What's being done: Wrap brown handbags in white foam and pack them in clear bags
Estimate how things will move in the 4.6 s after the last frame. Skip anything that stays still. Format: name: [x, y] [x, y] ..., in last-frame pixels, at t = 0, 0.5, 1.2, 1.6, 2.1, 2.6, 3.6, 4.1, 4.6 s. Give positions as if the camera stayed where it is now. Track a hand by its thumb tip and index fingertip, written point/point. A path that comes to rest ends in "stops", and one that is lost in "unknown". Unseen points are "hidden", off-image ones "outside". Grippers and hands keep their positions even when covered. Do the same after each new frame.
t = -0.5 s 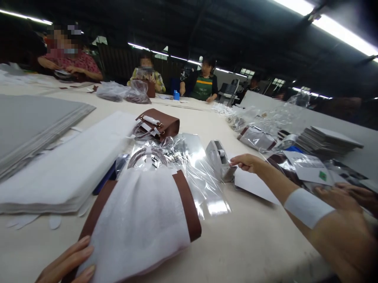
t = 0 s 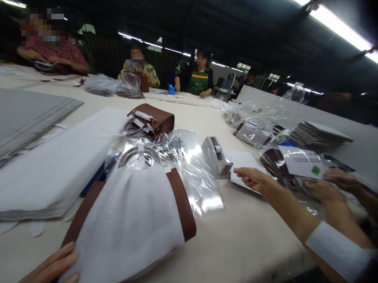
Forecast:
brown handbag wrapped in white foam: hidden hidden [123, 234] [118, 238] [131, 228] [136, 218] outside hidden outside
piece of clear tape: [232, 169] [226, 183] outside outside outside hidden hidden hidden hidden
right hand: [235, 170]/[237, 172] [225, 183]/[227, 186] outside outside outside outside [149, 224]/[158, 228] unknown

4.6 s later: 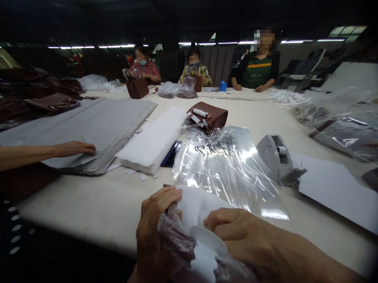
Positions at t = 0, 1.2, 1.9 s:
brown handbag wrapped in white foam: [198, 236] outside [214, 272]
left hand: [178, 210]/[181, 197] [180, 218]/[182, 198] [175, 216]/[177, 196]
right hand: [218, 272]/outside outside/[262, 238] outside

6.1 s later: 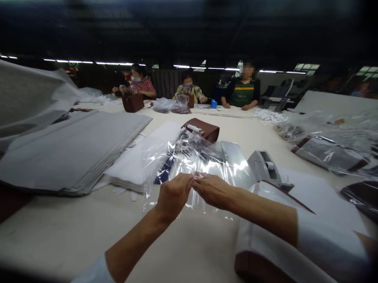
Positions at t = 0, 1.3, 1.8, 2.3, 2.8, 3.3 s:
brown handbag wrapped in white foam: [278, 240] [278, 240] [277, 270] outside [263, 278] [257, 253]
clear plastic bag with black print: [183, 169] [200, 172] [207, 175] [227, 187] [207, 184] [204, 175]
left hand: [192, 182]/[194, 182] [210, 188]/[212, 177] [205, 187]/[213, 183] [236, 210]/[235, 203] [216, 265]/[242, 268] [193, 235]/[207, 228]
right hand: [196, 188]/[190, 189] [319, 199]/[295, 181] unknown

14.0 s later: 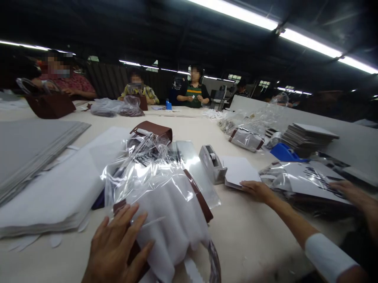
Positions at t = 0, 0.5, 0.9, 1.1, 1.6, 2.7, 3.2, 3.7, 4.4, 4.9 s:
brown handbag wrapped in white foam: [165, 220] [163, 232] [163, 232] [163, 232] [163, 232] [163, 232] [164, 194] [157, 192] [162, 195] [164, 196]
clear plastic bag with black print: [151, 179] [144, 179] [136, 180] [140, 182] [148, 179] hidden [160, 172] [157, 167] [156, 169] [156, 172]
white cardboard sheet: [241, 172] [222, 185] [184, 211] [152, 233] [162, 207] hidden [175, 175] hidden hidden hidden
white cardboard sheet with tan back: hidden [237, 181] [237, 181] [237, 181] [237, 181] [247, 172] [307, 232] outside [196, 246] [190, 245]
left hand: [146, 240]/[145, 217] [135, 218]/[138, 220] [130, 221]/[133, 220] [140, 233]/[140, 241] [163, 269]/[166, 232] unknown

